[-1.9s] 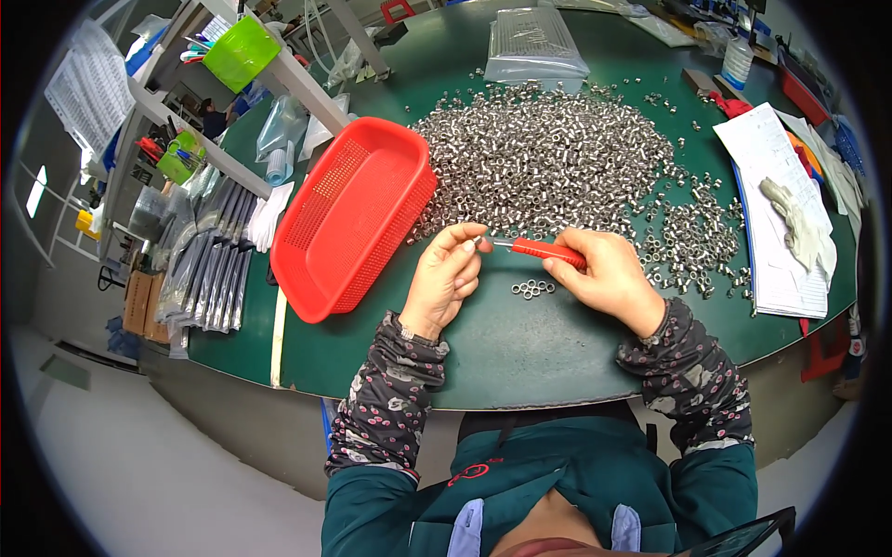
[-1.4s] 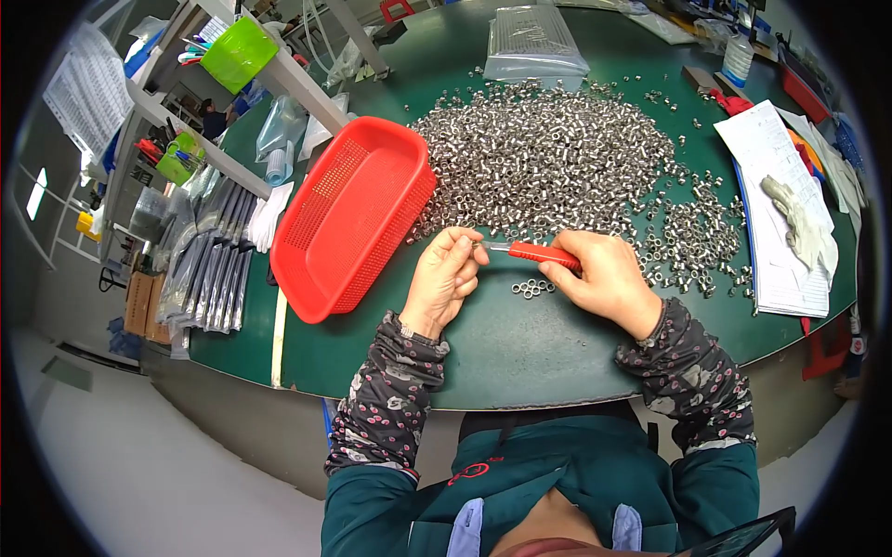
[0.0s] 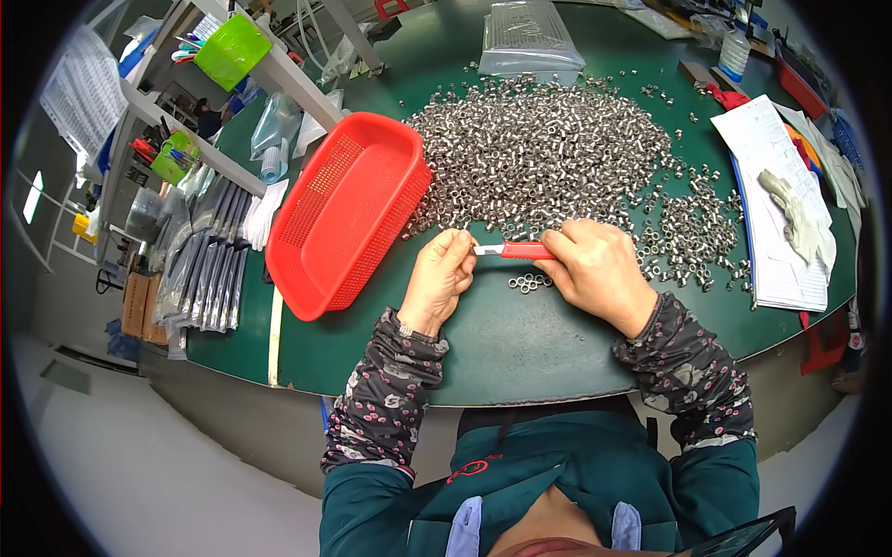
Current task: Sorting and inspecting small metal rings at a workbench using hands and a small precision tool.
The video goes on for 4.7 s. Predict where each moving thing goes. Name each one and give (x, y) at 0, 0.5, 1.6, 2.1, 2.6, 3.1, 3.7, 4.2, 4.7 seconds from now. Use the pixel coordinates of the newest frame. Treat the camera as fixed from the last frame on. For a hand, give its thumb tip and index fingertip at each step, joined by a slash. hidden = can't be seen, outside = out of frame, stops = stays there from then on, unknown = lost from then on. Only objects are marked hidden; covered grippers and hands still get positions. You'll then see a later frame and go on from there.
red utility knife: (530, 251) (528, 250) (534, 241) (530, 248) (531, 250) (531, 245) (541, 241) (544, 256) (546, 218)
left hand: (462, 230)/(472, 248) (466, 233)/(471, 254) (470, 237)/(478, 250) (462, 237)/(467, 229) (466, 240)/(474, 235) (463, 236)/(476, 238) (449, 223)/(466, 244) unknown
right hand: (544, 265)/(552, 249) (545, 263)/(552, 245) (560, 244)/(556, 228) (538, 264)/(552, 255) (538, 265)/(554, 257) (545, 259)/(553, 241) (558, 250)/(558, 225) (564, 258)/(560, 240) (566, 236)/(565, 210)

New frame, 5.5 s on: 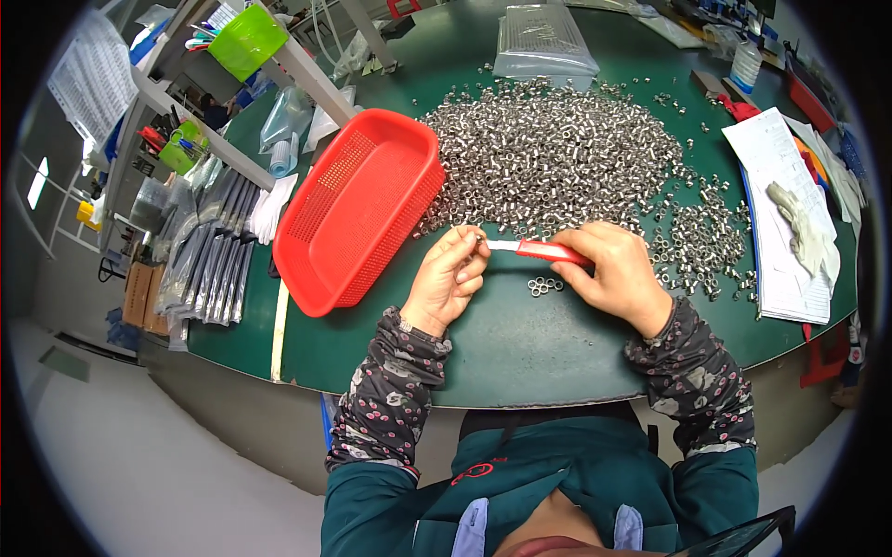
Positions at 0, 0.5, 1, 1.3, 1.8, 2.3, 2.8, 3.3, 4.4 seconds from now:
small metal ring: (479, 238) (474, 232) (474, 231) (481, 240) (487, 244) (487, 247) (482, 242) (485, 249) (489, 261)
left hand: (468, 235)/(477, 236) (461, 229)/(473, 237) (459, 230)/(472, 234) (466, 237)/(474, 232) (476, 242)/(482, 236) (478, 240)/(483, 244) (470, 234)/(478, 244) (475, 234)/(483, 245) (484, 243)/(481, 270)
right hand: (560, 268)/(561, 245) (560, 259)/(563, 237) (558, 264)/(563, 245) (552, 270)/(557, 251) (553, 270)/(556, 254) (558, 268)/(559, 244) (562, 261)/(564, 241) (553, 273)/(556, 254) (571, 254)/(562, 236)

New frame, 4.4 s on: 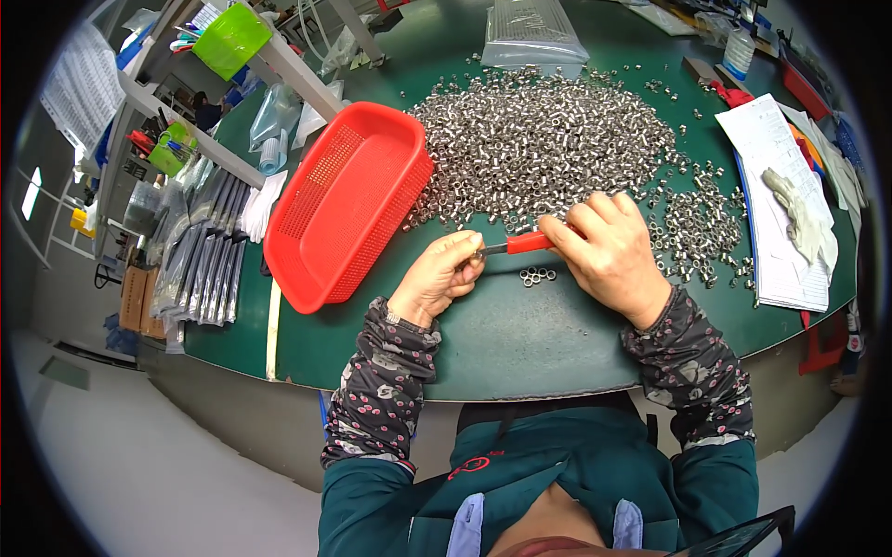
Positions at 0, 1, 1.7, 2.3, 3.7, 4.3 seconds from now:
red utility knife: (532, 242) (540, 231) (531, 238) (547, 206) (531, 243) (531, 243)
small metal ring: (479, 252) (469, 229) (472, 236) hidden hidden hidden
small metal ring: (524, 274) (524, 274) (524, 274) (523, 273) (476, 231) (477, 236)
left hand: (474, 234)/(472, 261) (460, 223)/(470, 218) (461, 230)/(472, 230) (513, 286)/(513, 264) (464, 232)/(468, 223) (465, 233)/(471, 224)
right hand: (563, 242)/(553, 225) (562, 242)/(558, 220) (546, 254)/(549, 230) (561, 225)/(564, 203) (540, 260)/(543, 242) (542, 259)/(546, 237)

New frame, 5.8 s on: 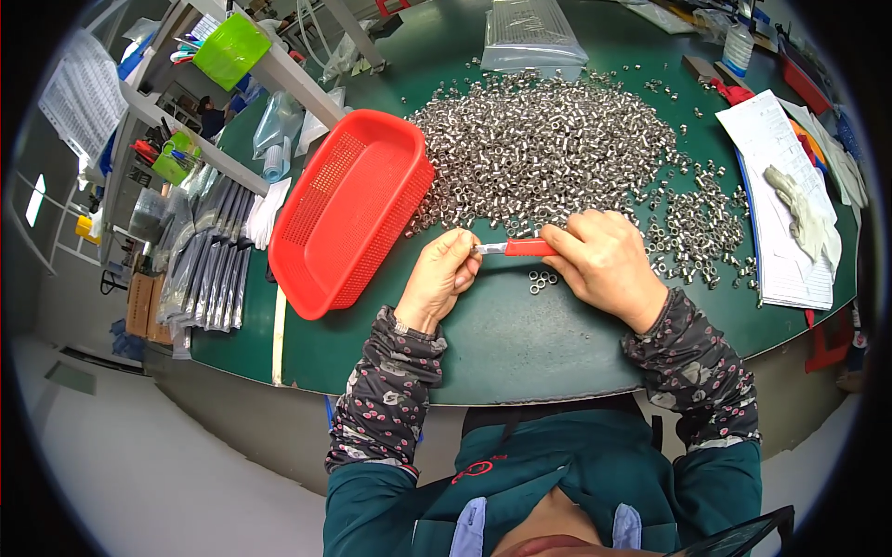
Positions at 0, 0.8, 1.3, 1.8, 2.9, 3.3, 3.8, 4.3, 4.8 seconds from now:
red utility knife: (531, 248) (532, 248) (537, 241) (534, 249) (576, 183) (656, 139) (721, 184) (727, 192) (727, 192)
left hand: (465, 231)/(476, 250) (482, 246)/(481, 271) (459, 232)/(464, 226) (469, 242)/(472, 232) (395, 200)/(402, 185) (319, 212)/(311, 202) (507, 281)/(512, 237) (561, 287)/(549, 212) (534, 331)/(521, 249)
right hand: (550, 263)/(552, 242) (563, 246)/(552, 228) (548, 257)/(552, 234) (543, 262)/(546, 246) (582, 203)/(591, 184) (654, 161)/(659, 146) (734, 207)/(733, 188) (627, 302)/(637, 235) (537, 299)/(530, 241)

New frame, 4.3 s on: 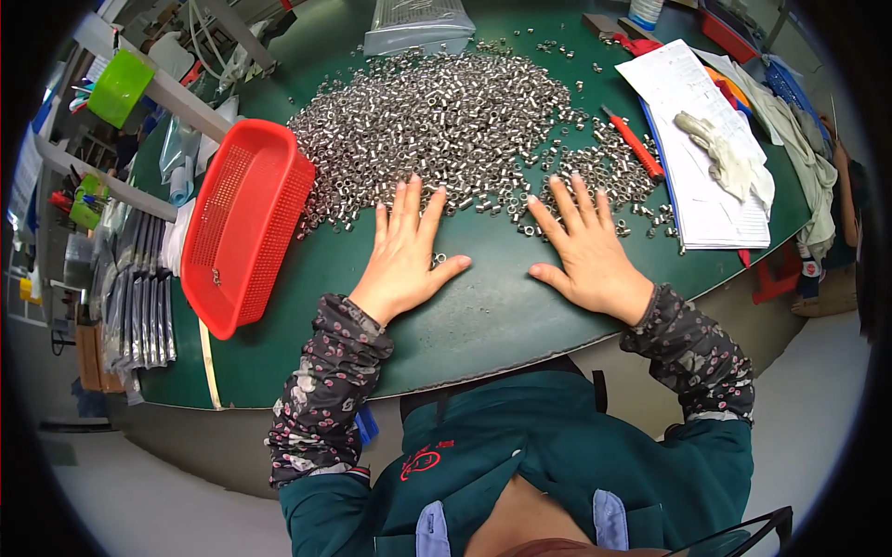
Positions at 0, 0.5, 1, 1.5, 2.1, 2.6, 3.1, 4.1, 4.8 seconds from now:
left hand: (461, 262)/(438, 190) (440, 312)/(411, 232) (469, 265)/(448, 189) (466, 320)/(447, 229) (473, 298)/(438, 213) (474, 310)/(451, 218) (475, 313)/(451, 225) (462, 313)/(443, 228) (456, 286)/(443, 224)
right hand: (534, 267)/(534, 199) (437, 279)/(421, 223) (465, 254)/(459, 189) (459, 296)/(437, 230) (476, 282)/(466, 207) (474, 290)/(460, 217) (489, 289)/(478, 220) (498, 308)/(483, 237) (496, 239)/(491, 225)

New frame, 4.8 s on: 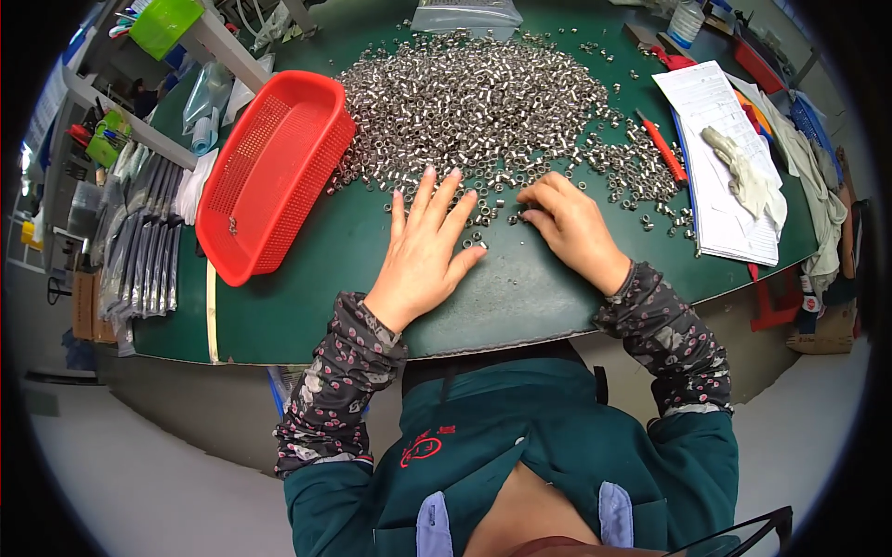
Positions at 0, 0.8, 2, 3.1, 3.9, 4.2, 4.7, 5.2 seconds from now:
left hand: (482, 259)/(477, 196) (492, 225)/(494, 213) (472, 217)/(470, 201) (453, 215)/(458, 181) (443, 217)/(449, 194) (444, 217)/(448, 193) (472, 234)/(473, 197) (464, 190)/(449, 126)
right hand: (526, 218)/(523, 203) (521, 218)/(515, 213) (525, 186)/(527, 171) (508, 209)/(506, 201) (683, 244)/(685, 221) (647, 211)/(662, 180) (534, 204)/(548, 151) (471, 199)/(463, 149)

